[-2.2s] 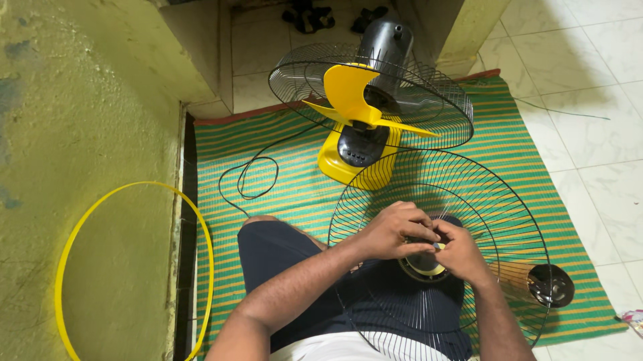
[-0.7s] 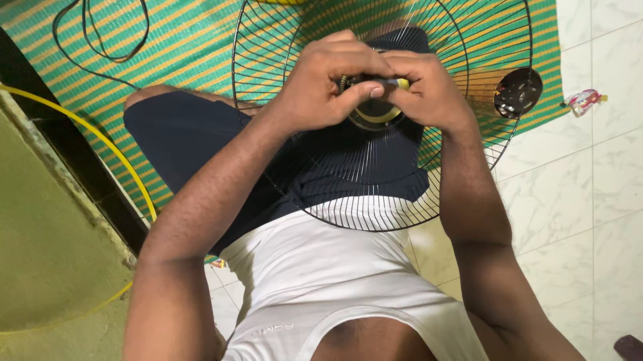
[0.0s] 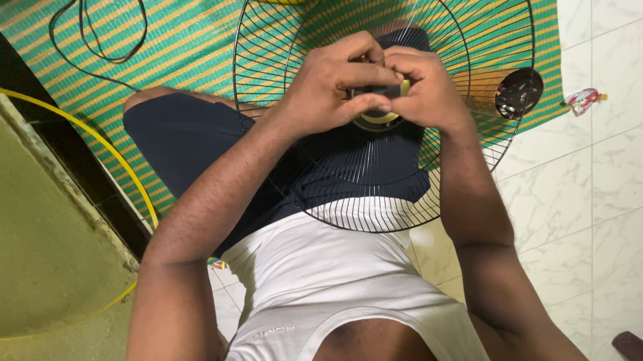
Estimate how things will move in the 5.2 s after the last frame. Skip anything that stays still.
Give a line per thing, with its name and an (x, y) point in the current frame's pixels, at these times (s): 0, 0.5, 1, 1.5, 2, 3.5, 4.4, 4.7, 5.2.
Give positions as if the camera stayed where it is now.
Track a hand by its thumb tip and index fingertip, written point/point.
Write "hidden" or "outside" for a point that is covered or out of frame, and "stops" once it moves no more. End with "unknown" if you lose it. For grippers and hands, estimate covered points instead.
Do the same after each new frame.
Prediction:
black wire fan grille with yellow-ringed hub: (378, 101) (379, 102) (377, 102) (380, 102) (383, 103) (383, 90) (380, 82) (376, 75) (360, 73)
black-handled screwdriver: (387, 91) (383, 96) (385, 91) (392, 92) (383, 96) (350, 36) (360, 116) stops
small metal screw: hidden hidden hidden hidden hidden hidden hidden (461, 46) (475, 75)
left hand: (387, 109)/(392, 80) (387, 111)/(396, 84) (386, 101)/(395, 78) (387, 113)/(401, 77) (386, 108)/(397, 92) (380, 48)/(350, 24) (376, 131)/(378, 99) (361, 141)/(377, 106) (357, 137)/(356, 116)
right hand: (370, 100)/(382, 83) (374, 99)/(379, 82) (374, 100)/(374, 81) (370, 105)/(378, 85) (372, 109)/(369, 83) (354, 81)/(366, 87) (425, 39)/(430, 36) (458, 52)/(464, 48) (470, 81)/(478, 71)

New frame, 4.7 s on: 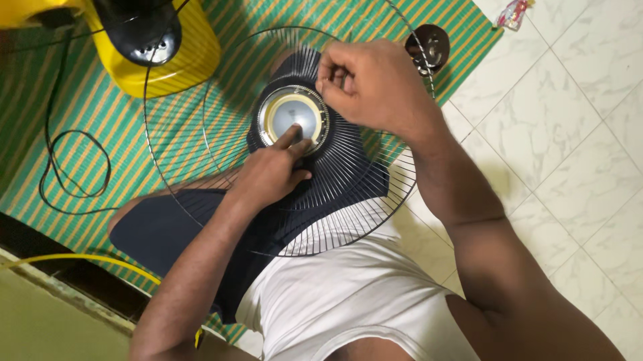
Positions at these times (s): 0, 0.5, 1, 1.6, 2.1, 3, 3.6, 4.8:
black wire fan grille with yellow-ringed hub: (293, 118) (280, 123) (272, 126) (272, 113) (273, 112) (272, 117) (274, 134) (276, 136)
black-handled screwdriver: (300, 163) (299, 161) (298, 157) (295, 147) (293, 145) (276, 138) (263, 133) (298, 91)
small metal screw: (325, 81) (358, 92) (431, 64) hidden hidden hidden hidden hidden
left hand: (307, 178)/(308, 143) (303, 176)/(295, 159) (305, 166)/(292, 147) (303, 155)/(288, 148) (302, 156)/(287, 146) (305, 157)/(298, 148) (276, 144)/(269, 118) (273, 131)/(260, 105)
right hand: (324, 86)/(329, 81) (358, 98)/(360, 86) (435, 69)/(435, 58) (395, 103)/(394, 99) (393, 102)/(391, 100) (254, 124)/(239, 81) (264, 117)/(250, 90) (290, 68)/(277, 58)

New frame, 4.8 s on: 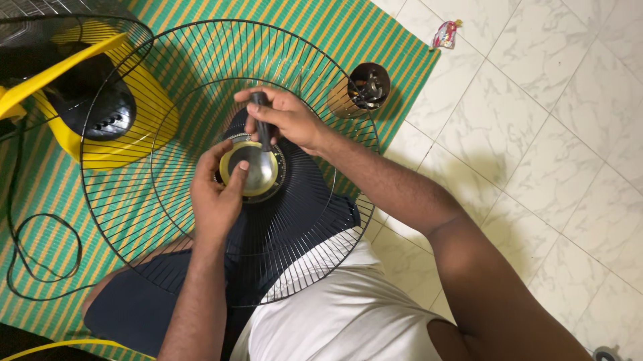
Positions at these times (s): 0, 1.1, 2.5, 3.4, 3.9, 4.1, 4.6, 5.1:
black-handled screwdriver: (263, 124) (262, 119) (277, 103) (268, 112) (264, 144) (265, 146) (266, 152) (267, 159)
left hand: (244, 164)/(229, 143) (244, 165)/(233, 149) (248, 181)/(237, 137) (252, 174)/(235, 135) (254, 171)/(234, 134) stops
right hand: (251, 105)/(239, 98) (254, 114)/(247, 90) (273, 112)/(271, 85) (264, 115)/(264, 96) (259, 158)/(253, 136) (264, 152)/(251, 137) (266, 156)/(251, 144) (262, 167)/(251, 158)

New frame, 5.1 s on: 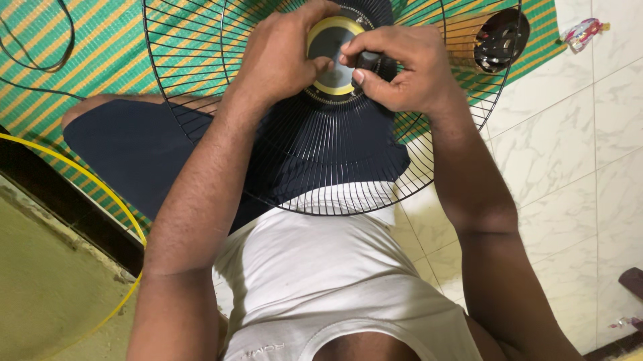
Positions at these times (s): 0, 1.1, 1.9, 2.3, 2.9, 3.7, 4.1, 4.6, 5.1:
black-handled screwdriver: (370, 64) (369, 72) (370, 83) (369, 82) (360, 85) (384, 61) (382, 68) (381, 70) (384, 74)
right hand: (355, 70)/(354, 51) (357, 79)/(353, 59) (350, 110)/(352, 73) (353, 109)/(352, 69) (359, 97)/(347, 79) (369, 78)/(379, 42) (363, 86)/(377, 59) (362, 90)/(371, 59) (360, 100)/(374, 66)

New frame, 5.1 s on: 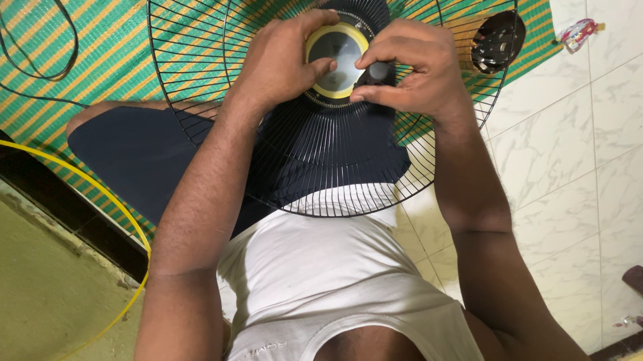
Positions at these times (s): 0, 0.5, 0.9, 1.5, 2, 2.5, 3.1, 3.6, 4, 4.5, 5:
black-handled screwdriver: (376, 73) (380, 78) (380, 82) (380, 84) (377, 86) (377, 87) (376, 91) (375, 91) (372, 92) (374, 87) (375, 78)
left hand: (334, 67)/(332, 15) (332, 67)/(331, 17) (332, 69)/(332, 18) (333, 68)/(332, 17) (333, 69)/(331, 17) (334, 70)/(332, 19) (334, 71)/(334, 20) (336, 70)/(335, 18) (336, 72)/(335, 20) (336, 57)/(337, 14) (341, 49)/(344, 13)
right hand: (353, 99)/(366, 65) (354, 97)/(367, 70) (357, 100)/(368, 77) (357, 102)/(362, 79) (356, 104)/(359, 80) (357, 102)/(358, 81) (355, 104)/(356, 85) (356, 106)/(357, 87) (355, 115)/(349, 84) (360, 110)/(353, 42) (359, 101)/(377, 0)

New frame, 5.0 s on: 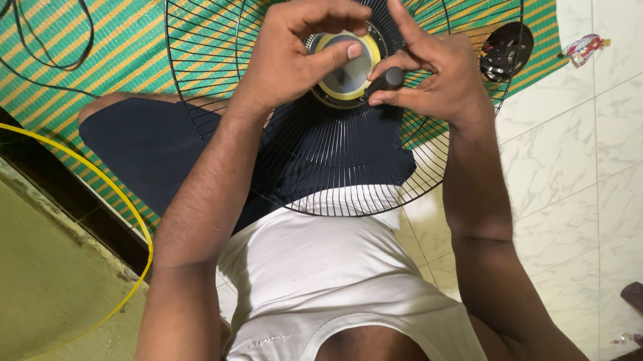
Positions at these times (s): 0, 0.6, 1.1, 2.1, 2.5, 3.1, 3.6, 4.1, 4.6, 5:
black wire fan grille with yellow-ringed hub: (346, 64) (346, 64) (346, 64) (350, 60) (348, 59) (346, 57) (346, 52) (344, 48) (341, 50) (335, 51)
black-handled screwdriver: (388, 80) (390, 99) (392, 114) (361, 61) (363, 68) (362, 71) (376, 84) (389, 97) (390, 90) (389, 90)
left hand: (356, 49)/(361, 13) (376, 112)/(396, 99) (394, 144)/(406, 113) (363, 51)/(377, 34) (364, 58)/(380, 44) (366, 62)/(384, 47) (386, 101)/(402, 84) (392, 106)/(409, 90) (400, 114)/(403, 77) (403, 104)/(394, 78)
right hand: (370, 102)/(395, 2) (367, 105)/(377, 6) (409, 64)/outside (393, 46)/(389, 39) (392, 48)/(385, 39) (395, 50)/(387, 40) (396, 52)/(387, 44) (412, 38)/(396, 34) (420, 46)/(400, 21) (368, 110)/(405, 70)

